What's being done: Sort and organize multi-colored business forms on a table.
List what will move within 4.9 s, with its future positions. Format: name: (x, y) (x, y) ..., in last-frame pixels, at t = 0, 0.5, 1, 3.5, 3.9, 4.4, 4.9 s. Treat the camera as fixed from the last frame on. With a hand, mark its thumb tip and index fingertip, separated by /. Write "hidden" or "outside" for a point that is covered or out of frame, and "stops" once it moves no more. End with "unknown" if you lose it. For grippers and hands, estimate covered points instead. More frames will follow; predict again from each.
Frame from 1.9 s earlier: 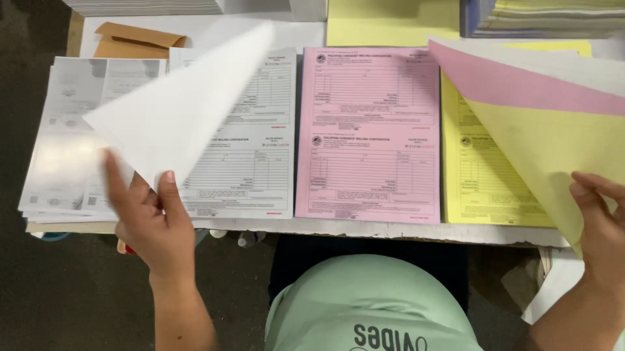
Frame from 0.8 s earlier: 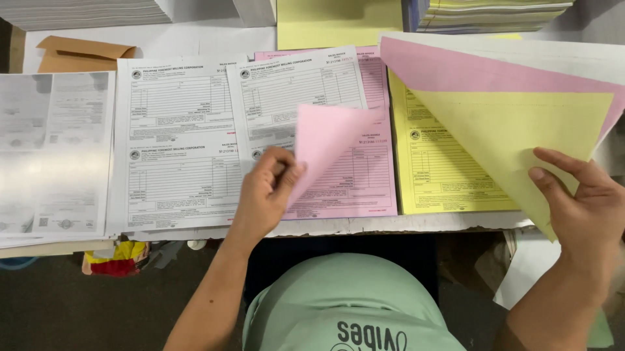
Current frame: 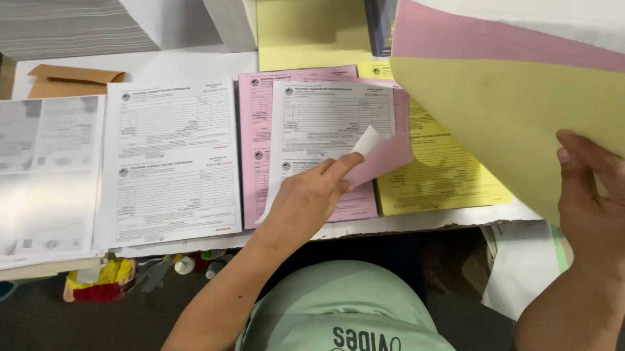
bunch of collated white, pink and yellow forms: (527, 93) (519, 99) hidden (456, 111) (459, 112) (456, 112) (523, 75)
white invoice sheet: (327, 141) (334, 139) (363, 114) hidden hidden hidden hidden
pink invoice sheet: (386, 156) (400, 159) (434, 80) hidden hidden hidden hidden
white invoice sheet: (171, 161) (171, 161) (171, 161) (160, 158) (265, 143) (283, 145) (306, 103)
pink invoice sheet: (256, 151) (256, 151) (256, 151) (256, 151) (256, 151) (256, 151) (374, 83)
left hand: (349, 185)/(357, 158) (351, 194)/(356, 180) (410, 173)/(426, 146) (173, 212)/(160, 192) (318, 226)/(317, 209) (309, 228)/(304, 219) (342, 178)/(366, 146)
right hand: (570, 155)/(565, 148) (559, 167)/(559, 159) unknown

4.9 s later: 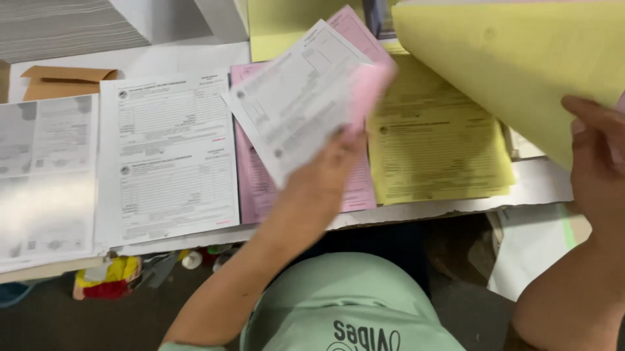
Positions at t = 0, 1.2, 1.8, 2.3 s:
bunch of collated white, pink and yellow forms: (522, 63) (421, 102) (414, 96) (449, 103)
left hand: (340, 178)/(362, 144) (420, 180)/(422, 178) (444, 189)/(451, 178) (223, 227)/(214, 215)
right hand: (579, 129)/(570, 114) (458, 191)/(445, 170) (461, 184)/(459, 170) (485, 153)/(484, 147)

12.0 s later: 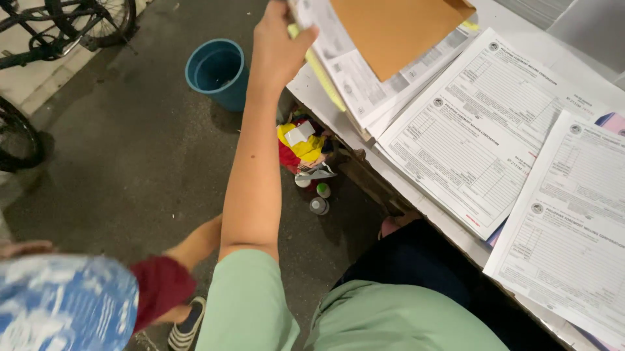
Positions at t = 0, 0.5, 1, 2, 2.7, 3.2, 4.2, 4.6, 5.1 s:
white invoice sheet: (571, 224) (571, 224) (571, 224) (563, 224) (570, 225) (563, 224) (560, 223) stops
stack of grey-printed white papers: (366, 73) (354, 73) (365, 92) stops
left hand: (313, 30)/(297, 15) (309, 44)/outside (480, 176)/(487, 154) (558, 319)/(558, 309) (525, 285)/(602, 310) (526, 297)/(569, 305) (526, 280)/(554, 286) (542, 310)/(551, 296) (544, 298)/(538, 286)

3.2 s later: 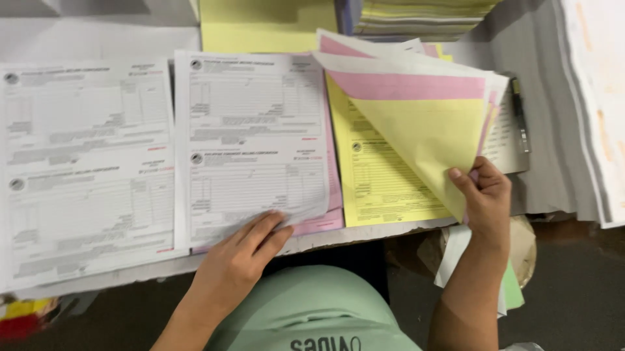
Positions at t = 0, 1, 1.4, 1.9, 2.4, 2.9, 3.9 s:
bunch of collated white, pink and yellow forms: (425, 112) (424, 107) (430, 112) (424, 116) (425, 114) (513, 66) (371, 117)
white invoice sheet: (254, 144) (255, 143) (250, 148) (249, 149) (252, 144) (240, 116) hidden
pink invoice sheet: (332, 175) (332, 175) (332, 175) (332, 175) (297, 193) (290, 82) hidden
left hand: (264, 247)/(285, 226) (255, 232)/(271, 217) (277, 248)/(272, 231) (269, 239)/(260, 232) (260, 229)/(257, 223) (299, 198)/(341, 155) (392, 190)/(389, 192)
right hand: (454, 170)/(456, 165) (456, 167)/(459, 161) (457, 166)/(461, 162) (453, 170)/(457, 166) (454, 170)/(458, 167) (586, 109)/(587, 69) (428, 207)/(427, 183)

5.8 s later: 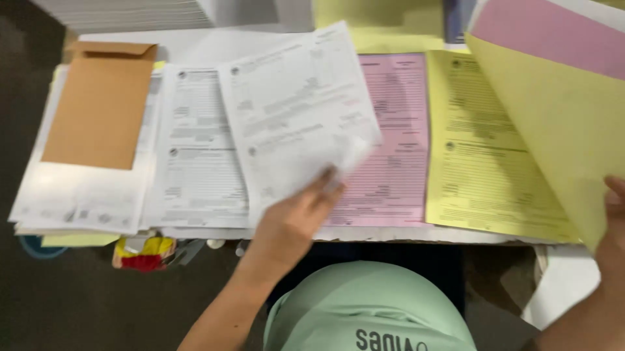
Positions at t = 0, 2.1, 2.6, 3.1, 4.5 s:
bunch of collated white, pink and yellow forms: (561, 102) (528, 95) hidden hidden (548, 111)
white invoice sheet: (195, 151) (195, 151) (202, 144) (217, 118) (343, 130)
left hand: (315, 204)/(332, 183) (326, 217)/(318, 196) (224, 224)/(222, 218) (249, 194)/(247, 167) (358, 208)/(358, 200)
right hand: (617, 195)/(615, 185) (574, 184)/(595, 179) unknown

